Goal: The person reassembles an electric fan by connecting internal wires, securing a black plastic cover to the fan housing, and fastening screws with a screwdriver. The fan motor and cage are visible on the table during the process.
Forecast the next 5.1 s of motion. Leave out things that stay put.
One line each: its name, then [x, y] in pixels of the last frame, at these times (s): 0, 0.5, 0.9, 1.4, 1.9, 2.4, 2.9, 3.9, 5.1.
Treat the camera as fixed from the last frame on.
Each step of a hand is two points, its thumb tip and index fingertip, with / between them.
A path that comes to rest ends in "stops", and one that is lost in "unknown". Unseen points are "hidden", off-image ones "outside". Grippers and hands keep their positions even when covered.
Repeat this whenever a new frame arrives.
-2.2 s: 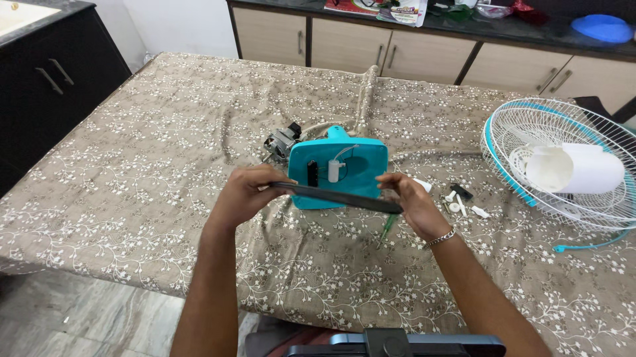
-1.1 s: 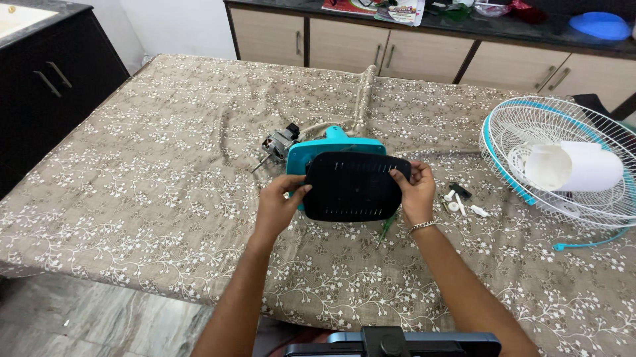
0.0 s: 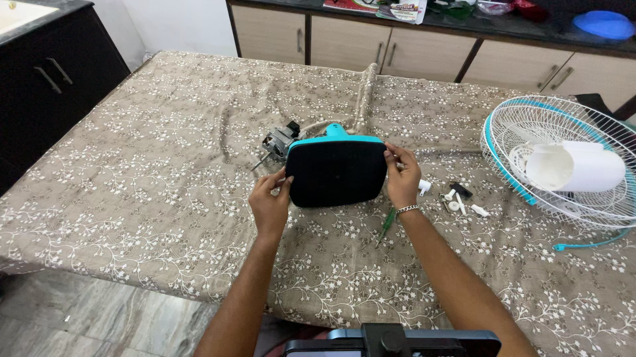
turquoise fan base housing: [336, 139] [340, 139] [347, 141] [349, 141] [346, 143] stops
left hand: [290, 180]/[285, 171] [301, 176]/[295, 165] [308, 177]/[300, 168] [304, 149]/[304, 150] [317, 187]/[302, 162] [315, 207]/[301, 174] [291, 147]/[299, 147] [282, 164]/[291, 162] [289, 140]/[279, 141]
right hand: [387, 153]/[387, 146] [386, 160]/[380, 154] [389, 162]/[387, 158] [382, 166]/[385, 158] [374, 206]/[381, 164] [372, 204]/[379, 174] [371, 184]/[377, 168] [390, 155]/[380, 162] [414, 202]/[416, 199]

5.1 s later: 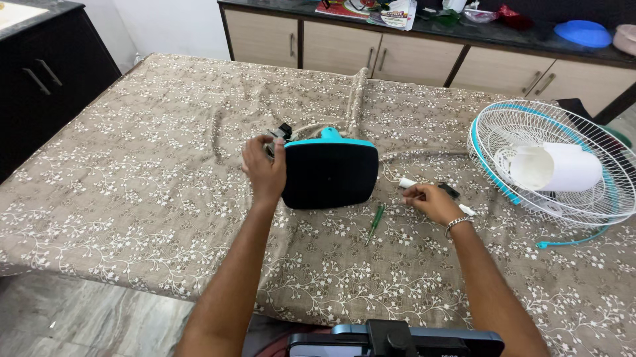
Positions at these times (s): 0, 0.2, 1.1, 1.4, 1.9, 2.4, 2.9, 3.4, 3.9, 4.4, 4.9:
green screwdriver: [375, 223] [375, 223] [375, 223] [375, 223] [375, 223] [375, 223] [375, 223] [376, 224] [387, 197] [403, 163] [389, 176]
small metal screw: hidden hidden [395, 181] [379, 163] [370, 159] stops
left hand: [280, 142]/[271, 142] [312, 139]/[299, 131] [361, 159]/[354, 141] [363, 160]/[350, 144] [363, 159]/[350, 142] [363, 157]/[350, 143] [363, 164]/[364, 141] [371, 165]/[369, 150] [375, 164]/[372, 155] [373, 163]/[373, 153] [371, 161]/[369, 154]
right hand: [404, 202]/[405, 199] [405, 211]/[405, 206] [398, 183]/[396, 181] [382, 165]/[382, 164] [377, 162]/[373, 157] [374, 158]/[372, 156] [376, 166]/[383, 165] [385, 224]/[377, 213] [395, 202]/[395, 195] [407, 168]/[417, 161] [382, 177]/[392, 174]

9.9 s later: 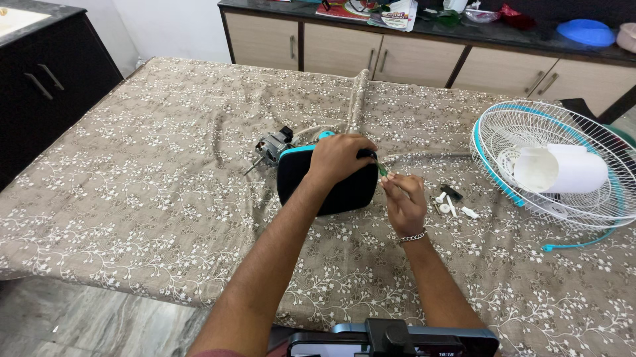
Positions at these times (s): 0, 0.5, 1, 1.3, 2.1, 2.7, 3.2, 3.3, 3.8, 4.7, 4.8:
right hand: [382, 184]/[382, 178] [386, 183]/[384, 176] [391, 182]/[391, 168] [386, 183]/[386, 175] [386, 185]/[381, 176] [383, 180]/[391, 168] [381, 181]/[380, 176] [379, 179]/[382, 176] [382, 182]/[381, 179] [386, 178]/[392, 163] [387, 179]/[388, 165]

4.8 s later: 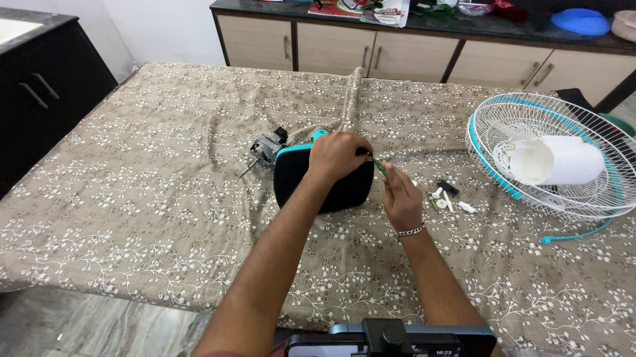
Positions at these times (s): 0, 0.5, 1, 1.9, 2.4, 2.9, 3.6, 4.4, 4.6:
black plastic base cover: [325, 180] [324, 179] [326, 179] [325, 178] [325, 178] [325, 178] [338, 178] stops
green screwdriver: [381, 168] [380, 166] [405, 167] [425, 209] [421, 207] [411, 205] [376, 184] [321, 169] [320, 167]
small metal screw: hidden hidden hidden hidden hidden hidden [355, 184] [301, 164] [300, 163]
left hand: [368, 161]/[369, 151] [367, 159]/[368, 150] [373, 164]/[370, 153] [380, 213]/[383, 207] [369, 215]/[371, 207] [331, 186]/[327, 181] [301, 177]/[292, 163] [295, 161]/[300, 150] [293, 161]/[300, 148]
right hand: [385, 178]/[386, 163] [380, 175]/[386, 172] [406, 165]/[411, 159] [415, 217]/[418, 213] [412, 213]/[419, 214] [409, 211]/[413, 209] [361, 186]/[358, 182] [306, 168]/[304, 167] [305, 167]/[304, 166]

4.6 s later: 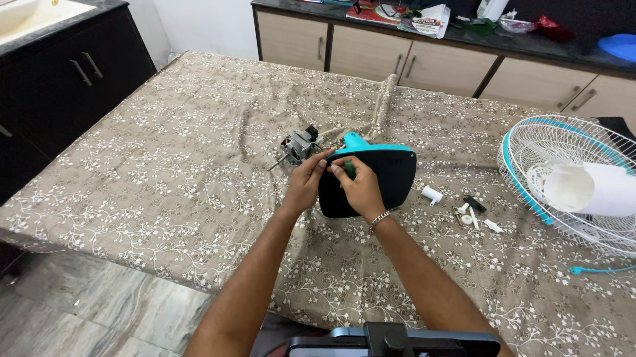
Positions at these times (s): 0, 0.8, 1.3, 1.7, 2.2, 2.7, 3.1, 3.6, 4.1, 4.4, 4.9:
green screwdriver: [350, 170] [360, 176] [363, 182] [356, 186] [351, 188] [348, 188] [346, 182] [334, 182] stops
left hand: [324, 161]/[332, 149] [335, 169]/[330, 162] [335, 169]/[328, 159] [332, 171]/[333, 158] [332, 171]/[332, 159] [331, 168]/[330, 157] [329, 168]/[330, 157] [325, 166]/[326, 154] stops
right hand: [335, 168]/[334, 167] [377, 160]/[366, 171] [354, 186]/[361, 176] [347, 189]/[357, 180] [345, 192]/[350, 183] [343, 193]/[348, 185] [346, 191]/[344, 185] [337, 195]/[326, 188] [334, 197]/[329, 187] [331, 200]/[323, 192] [330, 196]/[323, 191]

